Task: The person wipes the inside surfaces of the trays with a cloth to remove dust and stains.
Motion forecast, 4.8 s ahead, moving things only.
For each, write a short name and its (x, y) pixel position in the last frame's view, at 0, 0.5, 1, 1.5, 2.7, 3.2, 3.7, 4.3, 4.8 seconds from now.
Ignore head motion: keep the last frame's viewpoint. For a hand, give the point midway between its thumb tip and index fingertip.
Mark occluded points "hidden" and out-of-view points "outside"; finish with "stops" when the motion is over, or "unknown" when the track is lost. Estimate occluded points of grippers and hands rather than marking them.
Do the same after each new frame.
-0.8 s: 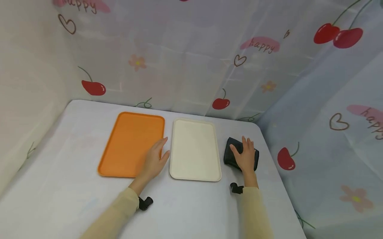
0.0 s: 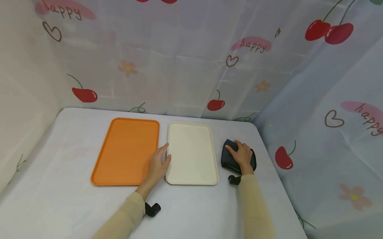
cream rectangular tray: (191, 153) (191, 153) (192, 153) (192, 153) (196, 161) (199, 164) (197, 163) stops
dark gray folded cloth: (239, 157) (238, 157) (237, 158) (236, 159) (206, 152) (201, 151) (196, 152) (194, 156) (193, 153)
left hand: (171, 149) (175, 150) (172, 151) (171, 150) (170, 163) (170, 171) stops
right hand: (232, 143) (233, 145) (232, 145) (233, 144) (202, 133) (196, 127) (190, 131) (184, 139) (183, 134)

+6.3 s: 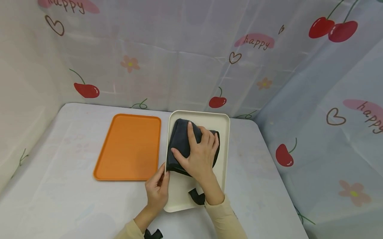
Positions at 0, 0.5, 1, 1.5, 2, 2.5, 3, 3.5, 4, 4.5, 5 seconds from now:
dark gray folded cloth: (192, 147) (189, 147) (190, 143) (188, 142) (189, 143) (193, 141) (209, 141) (223, 143) (223, 143) (221, 142) (212, 144)
left hand: (169, 168) (169, 168) (169, 168) (168, 168) (169, 169) (168, 168) (164, 167) (162, 165) (163, 162) stops
right hand: (182, 136) (181, 133) (180, 128) (178, 127) (177, 126) (184, 123) (205, 120) (222, 121) (223, 122) (220, 121) (210, 123)

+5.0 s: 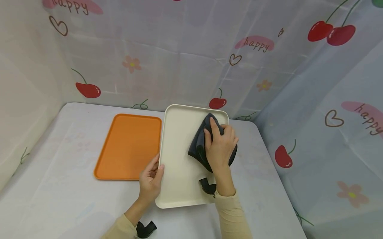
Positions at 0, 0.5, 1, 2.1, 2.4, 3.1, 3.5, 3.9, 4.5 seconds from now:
dark gray folded cloth: (212, 144) (195, 146) (187, 150) (186, 150) (193, 150) (212, 151) (220, 153) (219, 153) (216, 154)
right hand: (210, 123) (188, 126) (174, 132) (176, 132) (184, 131) (207, 131) (217, 132) (217, 133) (214, 133)

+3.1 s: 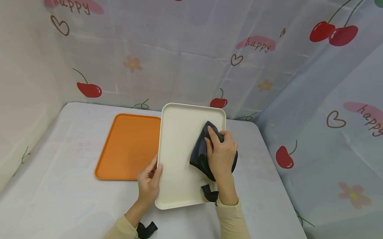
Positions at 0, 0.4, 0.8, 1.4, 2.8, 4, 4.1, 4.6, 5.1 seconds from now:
dark gray folded cloth: (213, 152) (221, 154) (220, 154) (217, 155) (189, 160) (193, 160) (195, 160) (208, 156) (220, 157)
left hand: (162, 160) (161, 159) (161, 160) (162, 158) (169, 160) (165, 158) (164, 157) (160, 154) (158, 151)
right hand: (209, 132) (219, 133) (219, 133) (215, 134) (176, 143) (181, 143) (184, 142) (203, 136) (217, 137)

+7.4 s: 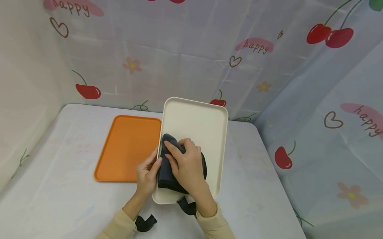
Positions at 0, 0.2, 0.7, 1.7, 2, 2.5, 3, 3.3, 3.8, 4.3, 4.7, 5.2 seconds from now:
cream rectangular tray: (191, 151) (191, 151) (191, 151) (186, 148) (185, 147) (184, 147) (185, 147) (185, 147) (187, 148) (189, 150) stops
dark gray folded cloth: (181, 165) (180, 165) (180, 165) (195, 165) (204, 166) (213, 169) (210, 170) (207, 169) (196, 168) (182, 169) (178, 170) (179, 170)
right hand: (168, 148) (166, 149) (167, 149) (190, 145) (201, 144) (212, 147) (211, 147) (206, 148) (191, 148) (170, 150) (162, 153) (165, 153)

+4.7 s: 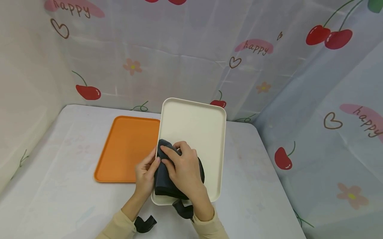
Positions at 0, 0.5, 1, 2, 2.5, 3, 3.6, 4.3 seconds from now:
dark gray folded cloth: (178, 171) (180, 171) (188, 171) (215, 170) (212, 171) (206, 170) (199, 171) (179, 175)
right hand: (163, 154) (165, 154) (175, 152) (211, 150) (210, 151) (202, 151) (194, 151) (171, 158)

